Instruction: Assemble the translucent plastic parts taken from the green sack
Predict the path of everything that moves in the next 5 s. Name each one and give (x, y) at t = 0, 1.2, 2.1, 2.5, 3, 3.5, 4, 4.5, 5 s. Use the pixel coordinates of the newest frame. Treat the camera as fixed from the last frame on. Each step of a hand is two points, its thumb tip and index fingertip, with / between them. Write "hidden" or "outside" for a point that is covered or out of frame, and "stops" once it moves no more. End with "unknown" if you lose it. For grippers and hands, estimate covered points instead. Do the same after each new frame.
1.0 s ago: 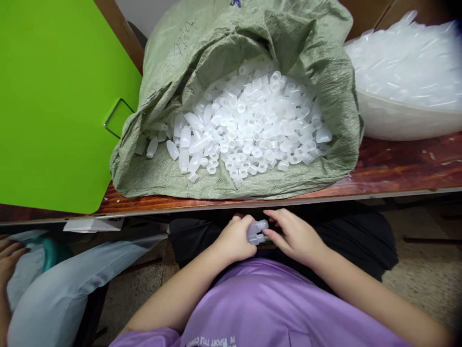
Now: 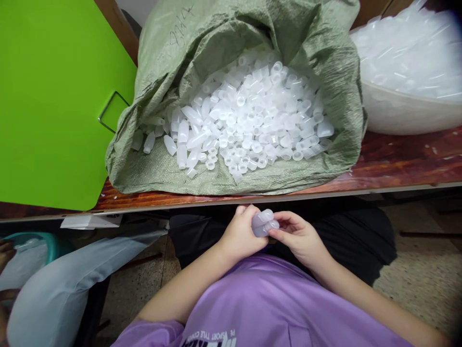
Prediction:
bunch of translucent plastic bottles: (261, 224) (260, 244) (258, 242) (260, 235) (259, 235) (251, 225) (242, 222) (246, 219) (249, 224)
translucent plastic cap: (274, 226) (275, 250) (277, 240) (274, 234) (274, 234) hidden hidden hidden hidden
translucent plastic cap: (297, 155) (297, 155) (297, 155) (297, 155) (297, 155) (297, 155) (299, 155) (262, 222) (260, 232)
left hand: (269, 239)/(261, 222) (274, 271)/(277, 252) (267, 259)/(262, 252) (268, 250)/(261, 244) (267, 251)/(263, 245) (261, 229)/(260, 227) (239, 209)/(246, 213) (244, 210)/(246, 210) (251, 216)/(251, 219)
right hand: (270, 232)/(271, 220) (278, 259)/(272, 248) (276, 248)/(272, 242) (276, 231)/(273, 235) (274, 238)/(269, 232) (289, 199)/(285, 199) (291, 160)/(294, 150) (264, 232)/(255, 221) (273, 242)/(259, 235)

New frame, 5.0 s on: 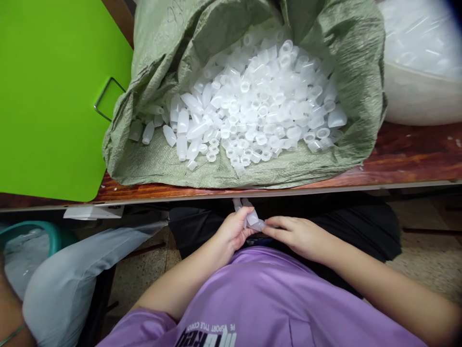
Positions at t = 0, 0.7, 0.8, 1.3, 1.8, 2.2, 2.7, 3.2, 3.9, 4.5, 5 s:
bunch of translucent plastic bottles: hidden hidden hidden hidden hidden hidden hidden (179, 119) (182, 116) (177, 119) (160, 133)
translucent plastic cap: hidden hidden hidden hidden hidden (310, 145) (322, 145) (316, 150) (315, 153) stops
left hand: (252, 209)/(252, 213) (250, 214)/(249, 216) (249, 214)/(248, 216) (250, 213)/(250, 216) (256, 198)/(251, 201) (198, 158)/(199, 154) (190, 112)/(171, 117) (187, 127)/(181, 116) (185, 133)/(180, 119) (175, 139)/(171, 127) (164, 149)/(159, 140)
right hand: (274, 236)/(260, 229) (263, 230)/(262, 227) (265, 226)/(263, 230) (258, 221)/(258, 226) (311, 185)/(306, 182) (303, 149)/(310, 141) (310, 152)/(320, 139) (307, 154)/(310, 144) (307, 156)/(310, 145) stops

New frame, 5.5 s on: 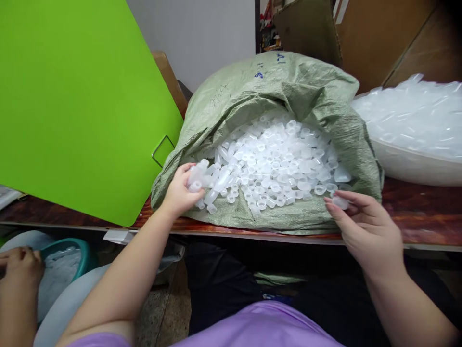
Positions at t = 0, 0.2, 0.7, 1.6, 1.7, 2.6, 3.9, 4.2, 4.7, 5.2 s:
bunch of translucent plastic bottles: (198, 178) (248, 240) (278, 289) (275, 280) (275, 282) (273, 297) (269, 260) (271, 260) (275, 259) (277, 262)
translucent plastic cap: (339, 201) (306, 219) (295, 265) (292, 272) (291, 274) (291, 293) hidden hidden hidden hidden
translucent plastic cap: hidden (336, 199) (336, 199) (336, 199) (336, 199) (336, 199) (336, 199) (338, 198) (297, 256) (294, 271)
left hand: (202, 191)/(202, 179) (246, 262)/(253, 247) (275, 336)/(292, 304) (267, 303)/(269, 291) (266, 303)/(269, 293) (264, 318)/(266, 309) (283, 273)/(276, 266) (285, 270)/(280, 264) (289, 282)/(284, 268) (282, 288)/(281, 270)
right hand: (330, 208)/(335, 192) (308, 228)/(305, 206) (300, 272)/(288, 256) (294, 272)/(291, 275) (296, 268)/(295, 281) (288, 301)/(285, 293) (299, 271)/(299, 276) (328, 201)/(341, 189) (298, 261)/(289, 247) (295, 273)/(285, 266)

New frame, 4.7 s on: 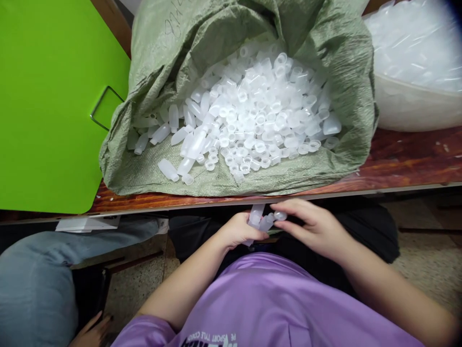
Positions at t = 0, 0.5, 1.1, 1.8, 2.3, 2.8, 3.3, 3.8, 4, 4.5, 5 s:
bunch of translucent plastic bottles: (258, 221) (259, 222) (260, 223) (257, 221) (256, 223) (252, 218) (249, 227) (250, 239) (252, 242) (250, 242) (249, 246)
translucent plastic cap: (279, 216) (275, 228) (273, 229) (269, 225) (265, 231) hidden hidden hidden hidden hidden hidden
translucent plastic cap: (314, 146) (314, 146) (314, 146) (314, 146) (314, 146) (314, 146) (315, 145) (281, 225) (283, 240) (283, 229) (275, 242)
left hand: (271, 239)/(266, 227) (264, 244)/(263, 229) (261, 244)/(261, 232) (258, 241)/(260, 229) (253, 244)/(255, 235) (253, 230)/(252, 220) (260, 238)/(263, 221) (251, 256)/(262, 240) (253, 259)/(264, 243) (246, 248)/(259, 237) (246, 256)/(259, 245)
right hand: (281, 221)/(272, 209) (276, 231)/(267, 226) (272, 220)/(278, 237) (270, 233)/(265, 223) (264, 232)/(263, 232) (271, 216)/(268, 218) (311, 150)/(315, 140) (285, 233)/(270, 219) (282, 248)/(277, 239) (285, 239)/(280, 229) (278, 248)/(266, 240)

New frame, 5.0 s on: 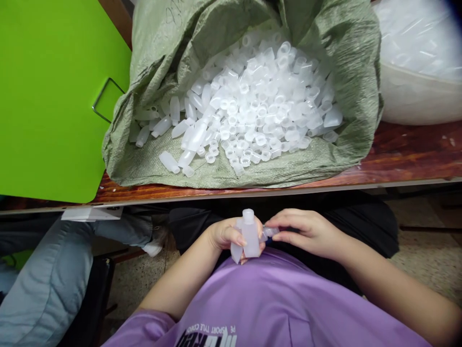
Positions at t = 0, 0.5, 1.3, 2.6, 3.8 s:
bunch of translucent plastic bottles: (248, 237) (254, 238) (250, 237) (260, 211) (266, 243)
translucent plastic cap: hidden hidden hidden (314, 161) (272, 237)
left hand: (244, 245)/(258, 236) (254, 249)/(265, 240) (251, 247)/(263, 238) (270, 223)/(264, 214) (273, 267)/(275, 238)
right hand: (276, 239)/(264, 231) (279, 222)/(279, 235) (274, 237)/(265, 228) (304, 174)/(303, 159) (278, 246)/(269, 247)

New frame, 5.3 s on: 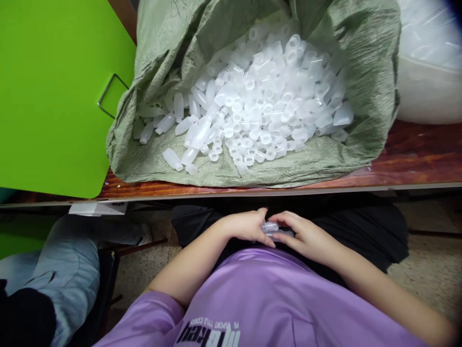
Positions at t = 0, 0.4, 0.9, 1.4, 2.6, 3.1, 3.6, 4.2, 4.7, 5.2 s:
bunch of translucent plastic bottles: (271, 231) (274, 234) (266, 232) (261, 224) hidden hidden hidden hidden hidden hidden
bunch of translucent plastic bottles: hidden hidden hidden hidden (194, 135) (190, 129) (185, 126) (241, 222) (246, 217) (245, 217)
translucent plastic cap: (273, 227) (275, 229) (269, 228) (264, 223) hidden hidden hidden hidden hidden hidden
translucent plastic cap: hidden hidden hidden hidden (311, 144) (312, 145) (290, 181) (264, 224) (268, 220) (266, 218)
left hand: (276, 253)/(271, 214) (276, 251)/(267, 208) (273, 251)/(263, 207) (261, 234)/(258, 207) (202, 126)/(190, 127) (192, 138)/(187, 126) (200, 135)/(190, 116) (250, 212)/(243, 211) (252, 208)/(248, 207) (250, 209)/(248, 209)
right hand: (273, 231)/(269, 225) (272, 224)/(271, 227) (270, 234)/(265, 229) (261, 226)/(260, 224) (304, 149)/(308, 133) (306, 151)/(311, 139) unknown

